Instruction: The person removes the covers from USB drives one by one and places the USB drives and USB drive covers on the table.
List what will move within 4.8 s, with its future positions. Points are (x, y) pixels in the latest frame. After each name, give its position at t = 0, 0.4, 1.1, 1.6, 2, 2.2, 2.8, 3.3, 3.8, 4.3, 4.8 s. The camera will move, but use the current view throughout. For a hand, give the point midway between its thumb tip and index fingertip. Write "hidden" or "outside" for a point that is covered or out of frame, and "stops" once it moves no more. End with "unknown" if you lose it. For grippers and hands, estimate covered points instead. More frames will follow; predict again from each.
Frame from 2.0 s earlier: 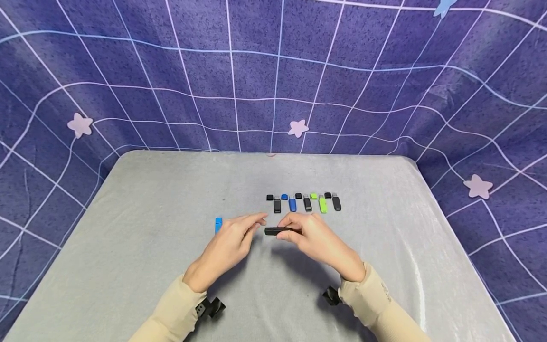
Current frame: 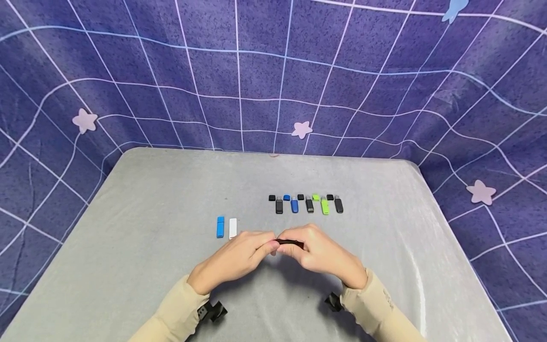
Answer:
black USB drive: (291, 242) (290, 244) (290, 248) (303, 234) (314, 221) (309, 216) (299, 207) (288, 197) (278, 189) (269, 192) (266, 196)
black USB cap: hidden hidden hidden hidden (244, 235) (245, 231) (245, 207) (253, 187) (255, 180) (255, 187) (254, 191)

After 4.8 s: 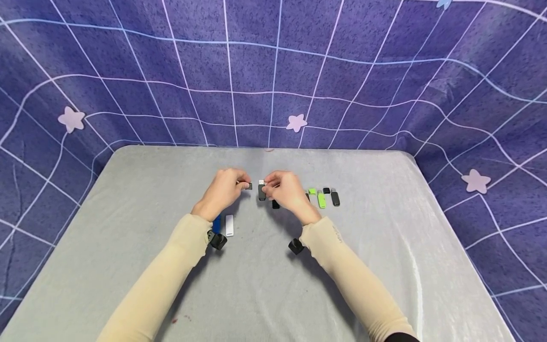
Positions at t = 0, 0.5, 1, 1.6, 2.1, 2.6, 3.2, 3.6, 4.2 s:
black USB drive: (262, 191) (260, 195) (259, 199) stops
left hand: (244, 183) (245, 188) (245, 191) (247, 190) (247, 190) (246, 190) (245, 198) (245, 213) (229, 231)
right hand: (258, 186) (256, 189) (255, 192) (253, 198) (252, 201) (257, 192) (269, 201) (273, 213) (273, 228)

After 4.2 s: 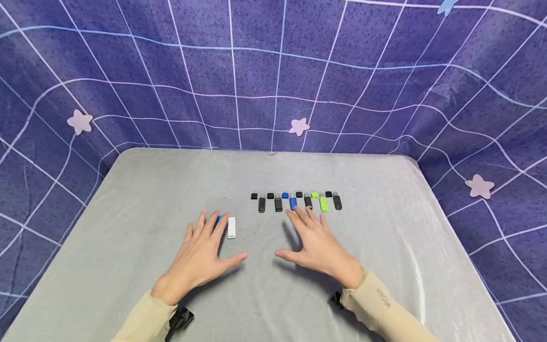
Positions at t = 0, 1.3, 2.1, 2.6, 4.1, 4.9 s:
white USB drive: (232, 230) (232, 230) (231, 226) (231, 230) (264, 241) (264, 243)
white USB cap: (232, 219) (232, 219) (231, 220) (228, 225) (254, 243) (259, 242)
left hand: (231, 233) (198, 234) (195, 237) (202, 235) (250, 250) (255, 250)
right hand: (275, 231) (227, 232) (225, 228) (226, 235) (249, 247) (252, 248)

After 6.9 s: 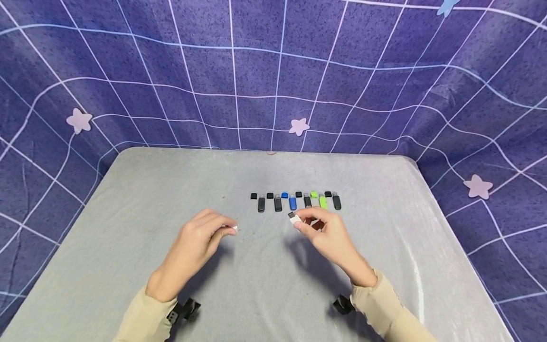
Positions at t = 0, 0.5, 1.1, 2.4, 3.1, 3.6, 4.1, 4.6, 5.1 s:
white USB drive: (295, 219) (289, 213) (269, 202) (245, 202) stops
white USB cap: (235, 228) (240, 215) (239, 194) (236, 189) (238, 194) stops
left hand: (230, 229) (233, 213) (235, 193) (232, 187) (235, 193) (235, 194) (236, 192) (234, 192) (231, 215)
right hand: (288, 221) (284, 212) (264, 200) (240, 195) (242, 200) (245, 201) (248, 198) (258, 193) (264, 220)

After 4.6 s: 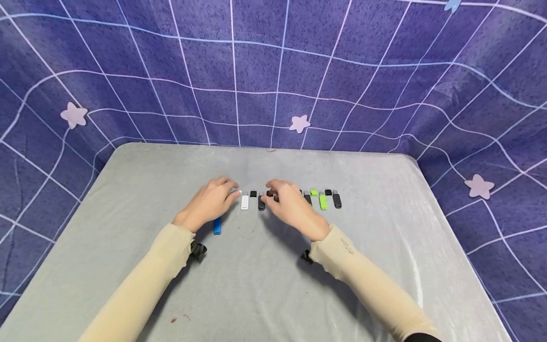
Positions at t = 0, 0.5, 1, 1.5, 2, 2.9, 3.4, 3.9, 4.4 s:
light blue USB drive: (217, 227) (217, 227) (217, 227) (217, 227) (217, 227) (216, 228) (229, 231) (244, 232) (262, 239)
light blue USB cap: (218, 216) (218, 216) (218, 216) (218, 216) (218, 216) (212, 223) (222, 231) (234, 235) (253, 238)
left hand: (233, 190) (231, 213) (221, 224) (201, 224) (184, 227) (187, 230) (200, 229) (231, 243) (248, 247)
right hand: (258, 191) (264, 219) (263, 229) (243, 229) (221, 228) (209, 229) (221, 233) (233, 236) (245, 248)

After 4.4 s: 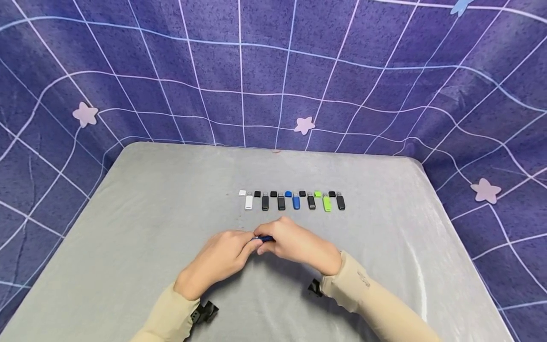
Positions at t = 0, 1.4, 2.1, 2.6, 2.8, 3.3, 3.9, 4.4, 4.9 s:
light blue USB drive: (266, 238) hidden (270, 240) (273, 243) (274, 243) (276, 244) (281, 247) (281, 248) (291, 232)
light blue USB cap: (256, 237) hidden hidden hidden hidden hidden hidden hidden (242, 240)
left hand: (251, 246) (254, 241) (254, 246) (257, 250) (257, 249) (257, 251) (260, 253) (258, 253) (244, 243)
right hand: (248, 247) (259, 244) (260, 249) (261, 253) (261, 252) (261, 254) (264, 256) (264, 256) (279, 236)

